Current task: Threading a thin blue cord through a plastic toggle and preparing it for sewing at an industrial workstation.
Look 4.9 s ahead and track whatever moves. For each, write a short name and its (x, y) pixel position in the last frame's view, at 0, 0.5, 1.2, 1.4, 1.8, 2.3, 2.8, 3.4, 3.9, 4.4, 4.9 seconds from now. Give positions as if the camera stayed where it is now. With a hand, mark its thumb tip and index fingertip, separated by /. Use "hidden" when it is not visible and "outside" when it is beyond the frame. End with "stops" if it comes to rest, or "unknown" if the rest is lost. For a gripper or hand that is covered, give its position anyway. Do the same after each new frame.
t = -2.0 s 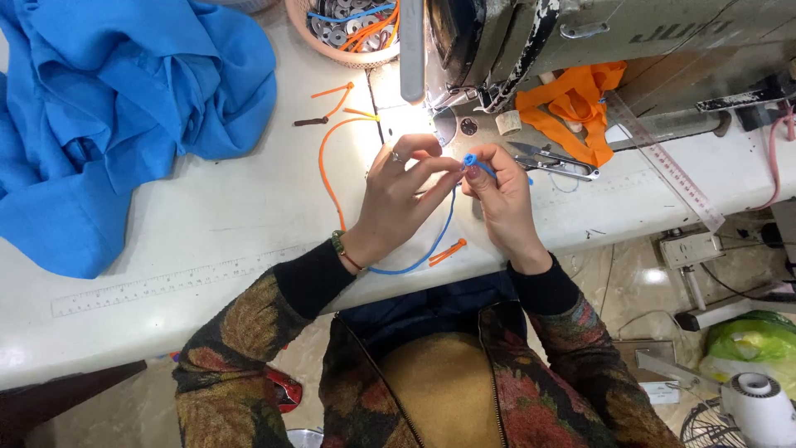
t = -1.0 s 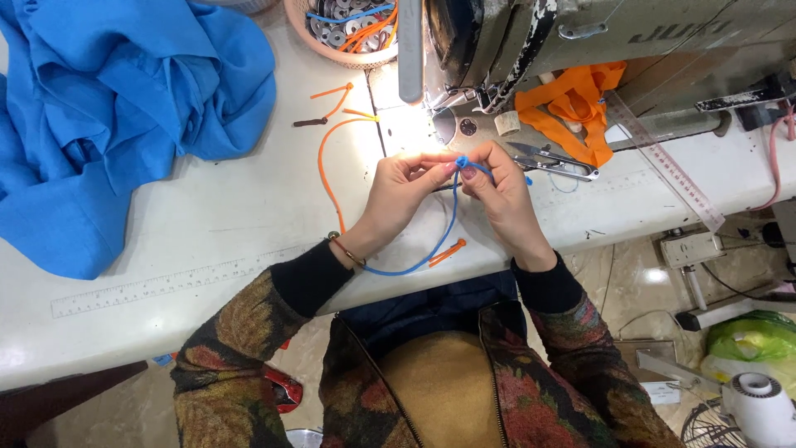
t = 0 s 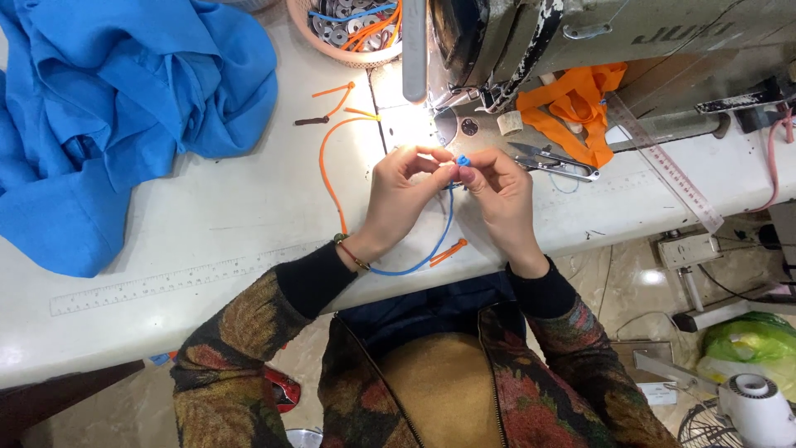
left hand: (453, 169)/(450, 155) (458, 176)/(467, 161) (459, 168)/(462, 166) (458, 168)/(461, 166) (451, 169)/(459, 164) (455, 175)/(460, 176) (456, 173)/(448, 176) (455, 170)/(462, 171) (451, 172)/(450, 170) (461, 174)/(461, 169) (461, 177)/(466, 172)
right hand: (458, 167)/(459, 164) (462, 164)/(464, 166) (457, 171)/(458, 174) (456, 173)/(457, 174) (457, 172)/(459, 176) (457, 180)/(457, 185) (456, 177)/(457, 181) (457, 174)/(458, 178) (458, 173)/(460, 177) (469, 167)/(470, 168) (466, 169)/(465, 173)

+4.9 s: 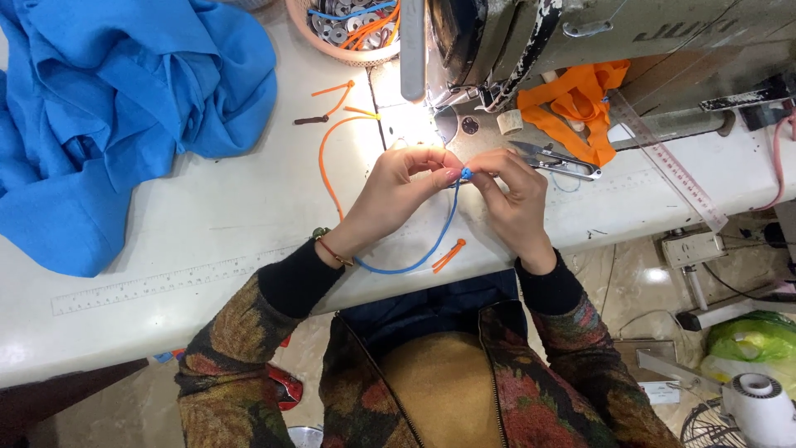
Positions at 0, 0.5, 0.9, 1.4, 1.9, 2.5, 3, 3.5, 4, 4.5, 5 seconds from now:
long blue cord with knotted end: (445, 229) (450, 229) (449, 230) (449, 230) (444, 230) (444, 230) (434, 213) (426, 221) (425, 225) (427, 222) (433, 220)
short knotted orange cord: (450, 254) (450, 254) (450, 254) (450, 254) (450, 254) (450, 254) (468, 236) hidden hidden hidden hidden
left hand: (461, 176)/(467, 170) (453, 170)/(456, 163) (451, 169)/(457, 167) (454, 166)/(457, 166) (448, 169)/(449, 164) (464, 178)/(469, 161) (435, 150)/(431, 153) (444, 162)/(444, 157) (455, 176)/(439, 168) (448, 165)/(445, 157) (443, 161)/(451, 164)
right hand: (467, 167)/(466, 171) (463, 169)/(460, 176) (463, 170)/(459, 177) (462, 171)/(461, 174) (465, 170)/(462, 173) (455, 170)/(458, 179) (440, 251)/(445, 230) (456, 177)/(466, 147) (456, 169)/(452, 162) (449, 171)/(454, 158) (454, 169)/(460, 155)

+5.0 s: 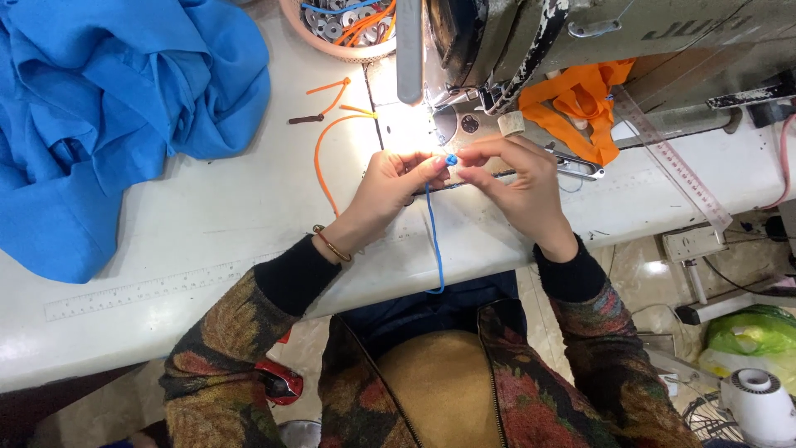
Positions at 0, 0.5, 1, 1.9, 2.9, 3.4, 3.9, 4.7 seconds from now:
right hand: (453, 170)/(460, 155) (462, 161)/(458, 164) (467, 153)/(467, 142) (444, 178)/(454, 156) (462, 164)/(473, 143) (445, 171)/(460, 148) (451, 170)/(457, 153) (465, 163)/(466, 166)

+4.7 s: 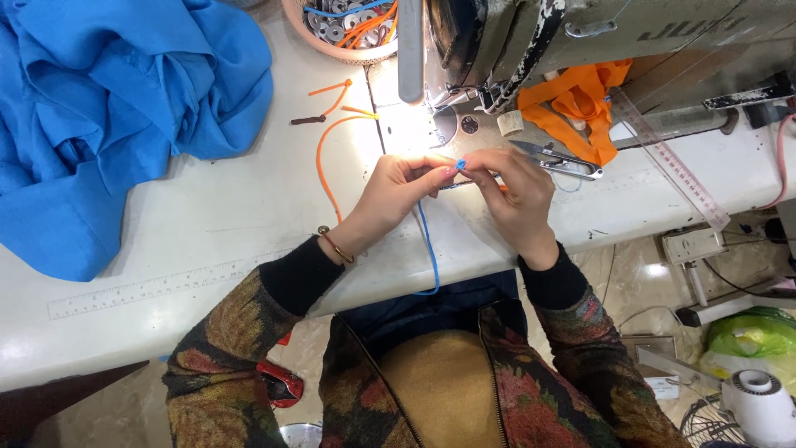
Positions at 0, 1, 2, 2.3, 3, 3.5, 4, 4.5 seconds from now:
left hand: (452, 171)/(462, 165) (450, 167)/(454, 157) (443, 160)/(448, 155) (447, 160)/(455, 160) (446, 162)/(451, 156) (448, 159)/(461, 149) (453, 169)/(458, 162) (453, 166)/(459, 168)

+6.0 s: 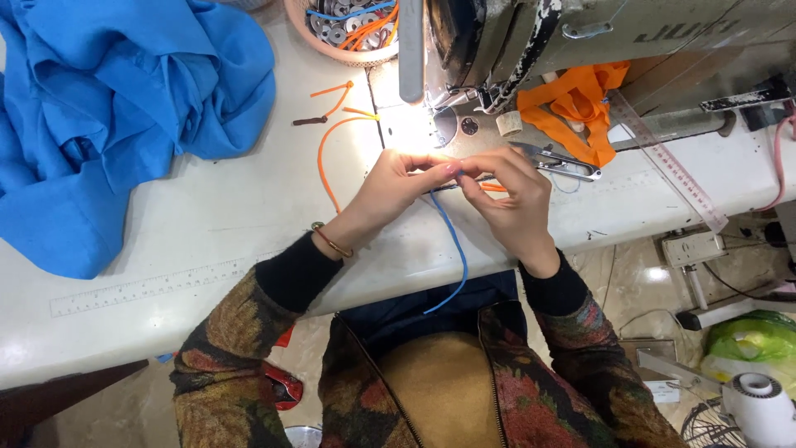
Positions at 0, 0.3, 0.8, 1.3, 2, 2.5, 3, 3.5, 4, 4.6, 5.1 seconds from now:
long blue cord with knotted end: (449, 227) (444, 227) (436, 232) (426, 227) (437, 224) (435, 224) (433, 225) (437, 225) (434, 223) (437, 227) (440, 228)
left hand: (463, 167)/(471, 163) (455, 172)/(464, 171) (458, 179)/(463, 177) (456, 171)/(462, 166) (453, 169)/(458, 173) stops

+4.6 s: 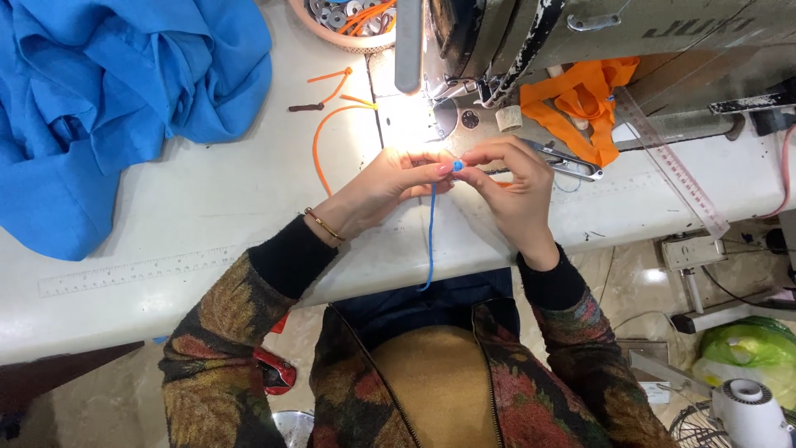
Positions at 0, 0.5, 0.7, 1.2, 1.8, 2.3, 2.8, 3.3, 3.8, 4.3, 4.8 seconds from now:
long blue cord with knotted end: (432, 221) (434, 223) (428, 223) (440, 222) (442, 222) (442, 223) (433, 214) (444, 217) (449, 201) (432, 220) (423, 221)
left hand: (452, 165)/(460, 167) (457, 175)/(455, 167) (455, 176)/(453, 167) (454, 170)/(460, 168) (460, 168)/(459, 147) (452, 169)/(453, 166) (429, 148)/(428, 141) (452, 153)/(460, 154) (457, 200)/(461, 203) (449, 160)/(457, 161) (443, 167)/(451, 170)
right hand: (455, 166)/(467, 155) (465, 164)/(465, 154) (455, 169)/(457, 160) (456, 165)/(461, 157) (455, 165)/(458, 155) (453, 165)/(457, 164) (453, 174)/(441, 137) (452, 154)/(449, 141) (512, 125)/(505, 122) (457, 157)/(450, 145) (459, 159)/(455, 155)

